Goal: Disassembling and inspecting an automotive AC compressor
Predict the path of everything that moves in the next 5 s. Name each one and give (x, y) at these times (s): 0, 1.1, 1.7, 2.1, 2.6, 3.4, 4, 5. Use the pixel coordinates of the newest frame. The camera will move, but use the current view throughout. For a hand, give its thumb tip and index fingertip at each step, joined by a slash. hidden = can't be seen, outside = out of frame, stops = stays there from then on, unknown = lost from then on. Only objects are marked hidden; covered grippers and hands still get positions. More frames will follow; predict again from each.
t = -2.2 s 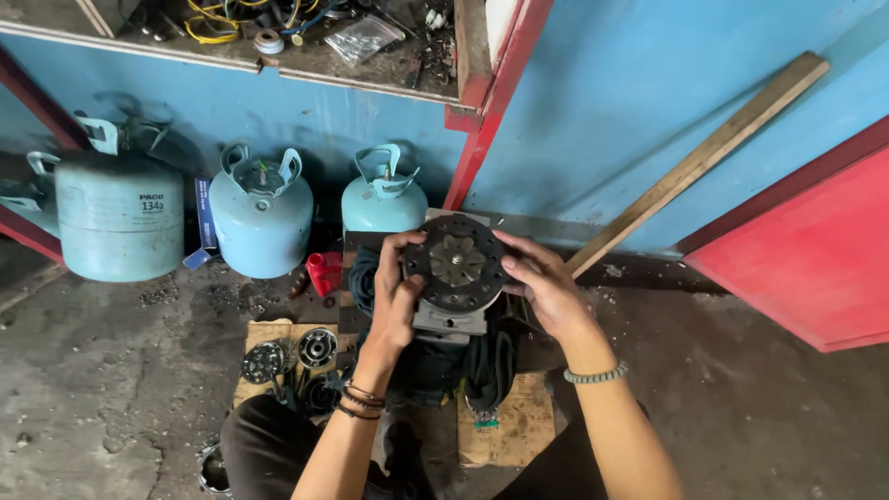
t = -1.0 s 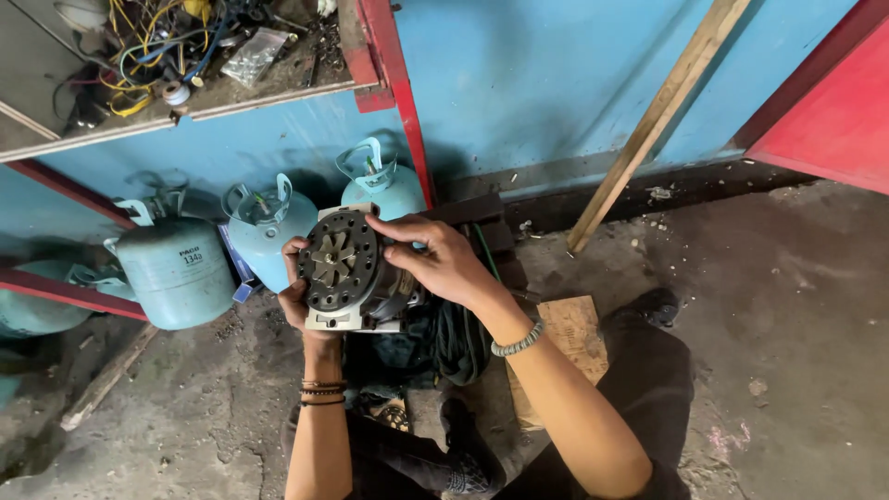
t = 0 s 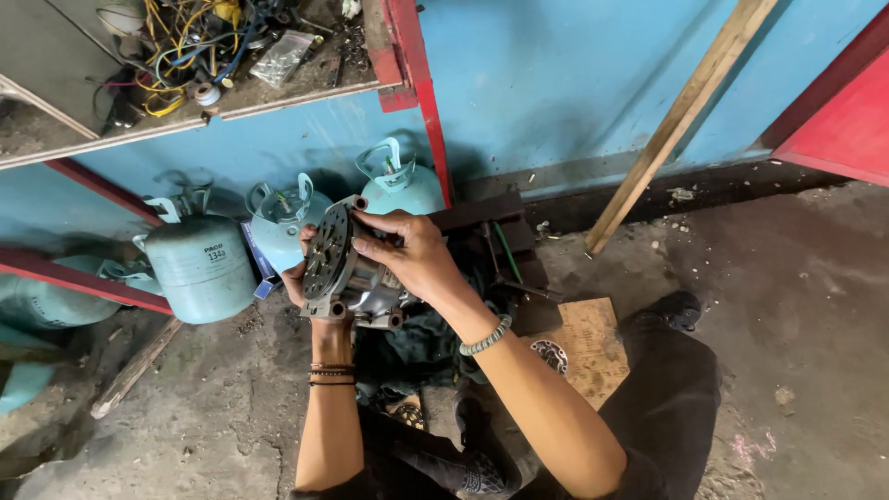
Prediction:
AC compressor body with round black valve plate: (353, 267) (348, 263) (348, 263) (350, 263) (347, 262) (357, 268) (389, 265) (392, 269)
left hand: (309, 259)/(318, 224) (304, 267)/(312, 230) (307, 266)/(315, 232) (311, 265)/(319, 234) (310, 265)/(317, 233) (319, 275)/(322, 244) (348, 280)/(349, 244) (338, 280)/(348, 250)
right hand: (351, 244)/(354, 209) (342, 239)/(352, 218) (347, 239)/(355, 221) (347, 234)/(357, 218) (342, 234)/(356, 218) (381, 235)/(375, 224) (420, 232)/(415, 223) (435, 241)/(428, 220)

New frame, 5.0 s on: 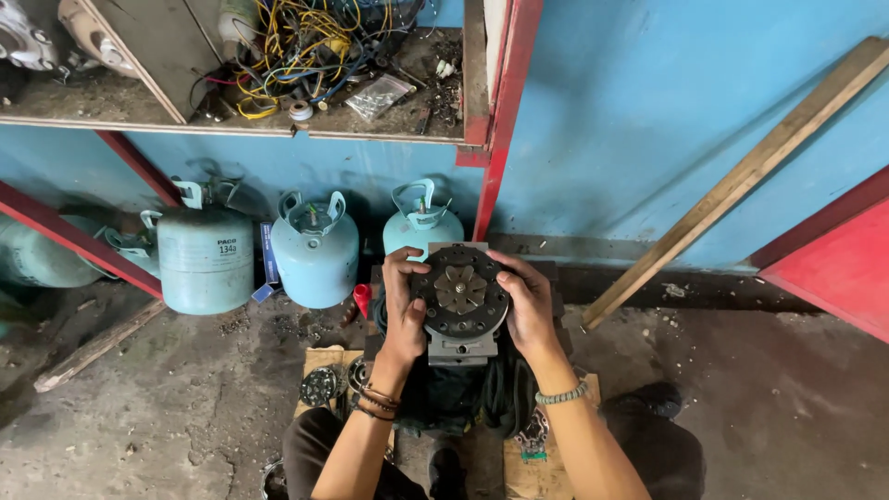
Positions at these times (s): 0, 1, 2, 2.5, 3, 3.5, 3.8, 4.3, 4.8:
AC compressor body with round black valve plate: (461, 299) (467, 295) (467, 295) (467, 295) (467, 295) (467, 295) (473, 295) (480, 298) (471, 297)
dark green rag with yellow print: (458, 392) (458, 392) (458, 392) (429, 366) (438, 375) (472, 378) (471, 386) (467, 388) (471, 380)
left hand: (422, 299)/(429, 273) (390, 288)/(402, 289) (439, 393)/(434, 380) (485, 404)/(487, 388) (474, 413)/(476, 402) (475, 375)/(412, 299) (499, 365)/(426, 272) (499, 366)/(432, 279) (483, 353)/(429, 276)
right hand: (499, 280)/(495, 259) (546, 274)/(535, 279) (494, 380)/(502, 376) (497, 371)/(491, 367) (496, 396)/(494, 375) (540, 319)/(547, 292) (508, 307)/(511, 291) (511, 338)/(515, 325) (525, 306)/(520, 285)

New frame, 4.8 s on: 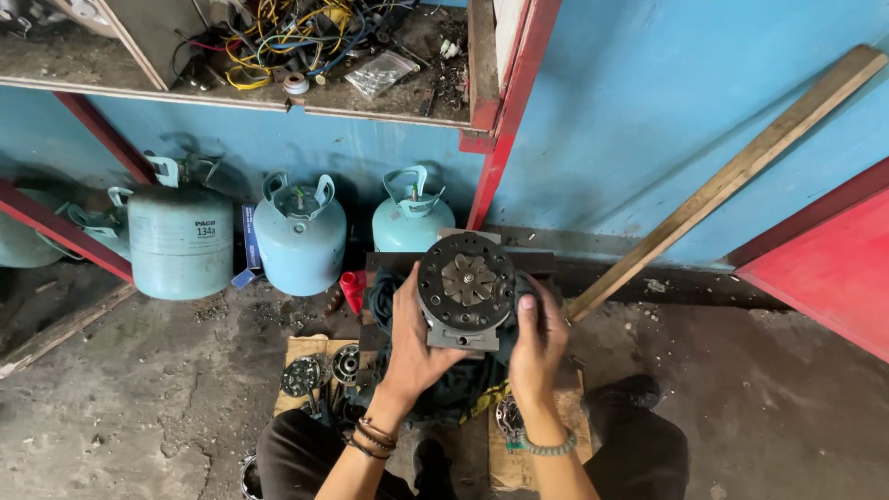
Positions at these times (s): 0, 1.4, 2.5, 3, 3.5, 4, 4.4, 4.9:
dark green rag with yellow print: (469, 378) (469, 382) (462, 379) (451, 373) (444, 378) (421, 375) (437, 331) (437, 331)
left hand: (479, 348)/(423, 268) (467, 354)/(418, 280) (466, 357)/(418, 275) (420, 375)/(393, 331) (414, 363)/(395, 371) (466, 444)/(457, 419) (499, 456)/(513, 447) (504, 460)/(502, 441)
right hand: (522, 300)/(517, 278) (541, 352)/(529, 343) (518, 333)/(506, 337) (552, 346)/(529, 386) (509, 353)/(515, 334) (484, 381)/(524, 339) (530, 452)/(531, 434) (552, 417)/(550, 420)

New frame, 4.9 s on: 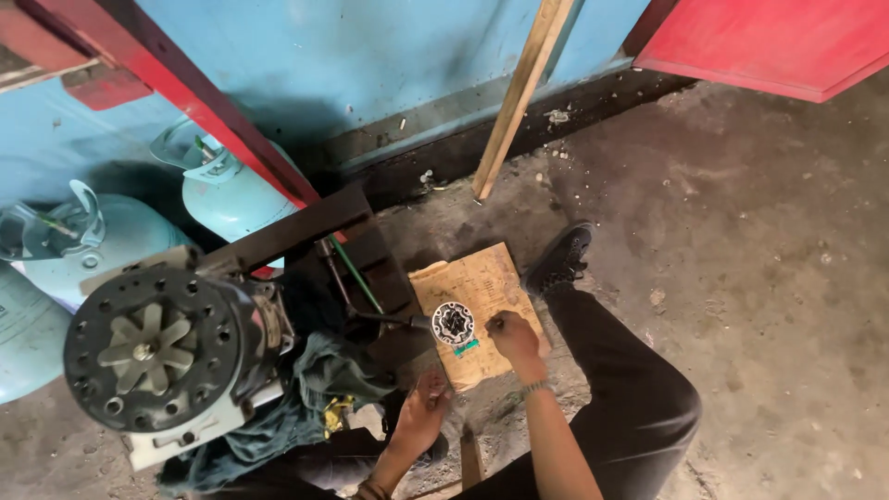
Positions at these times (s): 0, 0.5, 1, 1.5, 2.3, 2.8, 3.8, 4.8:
round silver compressor head with green caps: (453, 324) (453, 324) (452, 325) (446, 325) (457, 262) (494, 290) (381, 402) (366, 395)
left hand: (449, 397)/(443, 378) (448, 365)/(434, 354) (443, 348)/(425, 337) (437, 338)/(430, 331) (436, 272)/(433, 268) (460, 292)/(476, 295) (370, 374)/(396, 340) (340, 375)/(374, 349)
right hand: (490, 327)/(490, 329) (478, 347)/(483, 340) (469, 337)/(476, 324) (459, 338)/(461, 319) (477, 265)/(478, 253) (534, 288)/(537, 267) (418, 375)/(409, 332) (398, 392)/(381, 374)

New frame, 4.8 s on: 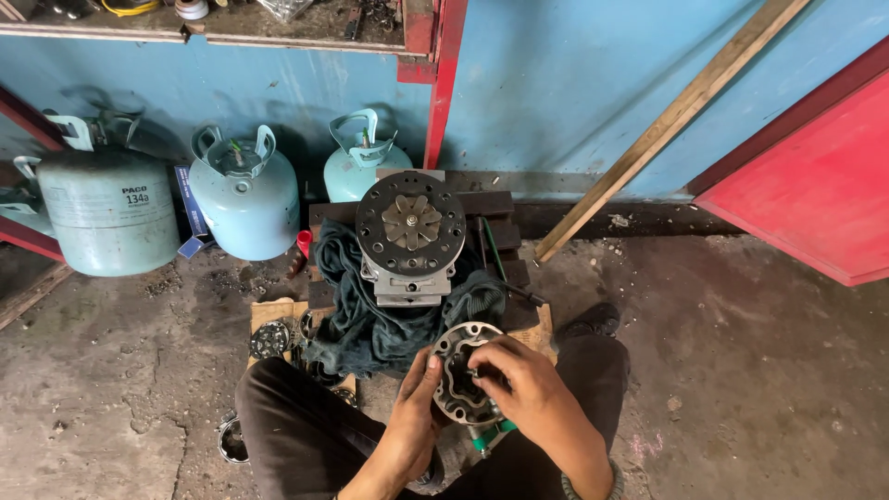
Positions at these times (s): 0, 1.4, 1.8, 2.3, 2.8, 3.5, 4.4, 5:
round silver compressor head with green caps: (472, 372) (474, 365) (480, 366) (478, 374) (477, 365) (497, 363) (593, 319) (598, 307)
left hand: (431, 357)/(458, 348) (433, 357)/(457, 346) (437, 355)/(462, 342) (437, 363)/(461, 350) (434, 353)/(458, 339) (453, 345)/(470, 332) (527, 322)/(536, 306) (527, 273)/(484, 234)
right hand: (479, 386)/(474, 366) (460, 381)/(461, 362) (470, 385)/(466, 356) (472, 394)/(465, 372) (472, 388)/(463, 371) (499, 385)/(499, 358) (625, 339)/(606, 320) (633, 325)/(625, 303)

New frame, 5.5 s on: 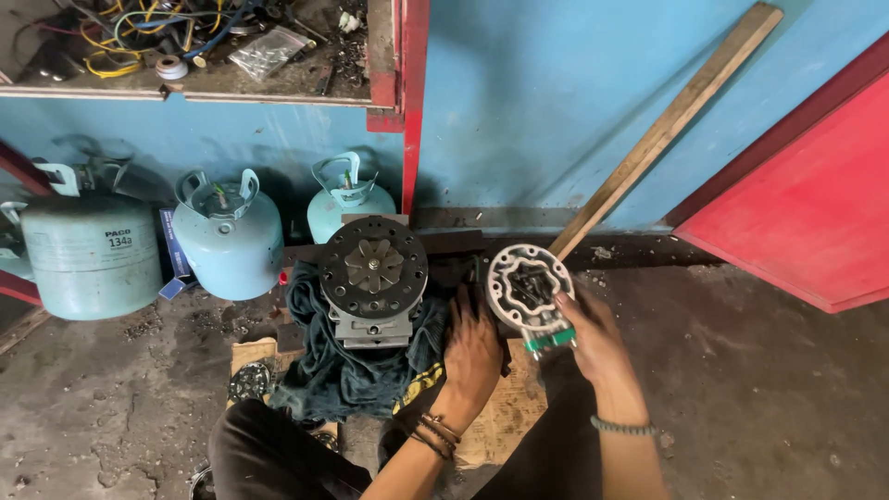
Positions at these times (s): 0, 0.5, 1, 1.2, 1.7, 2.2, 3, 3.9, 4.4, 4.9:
round silver compressor head with green caps: (529, 289) (462, 249) (458, 256) (454, 250) stops
left hand: (492, 339)/(479, 301) (489, 345)/(484, 305) (483, 348)/(479, 305) (483, 351)/(477, 304) (494, 369)/(482, 310) (494, 357)/(490, 316) (496, 365)/(503, 332) (488, 386)/(503, 355) (479, 394)/(490, 365) (480, 394)/(491, 365)
right hand: (552, 295)/(552, 278) (488, 248)/(498, 236) (477, 240)/(485, 232) (466, 230)/(471, 220) (458, 234)/(454, 223) (454, 229)/(446, 222) (460, 225)/(457, 216) (453, 252)/(443, 238) (463, 249)/(445, 228) (435, 259)/(437, 244)

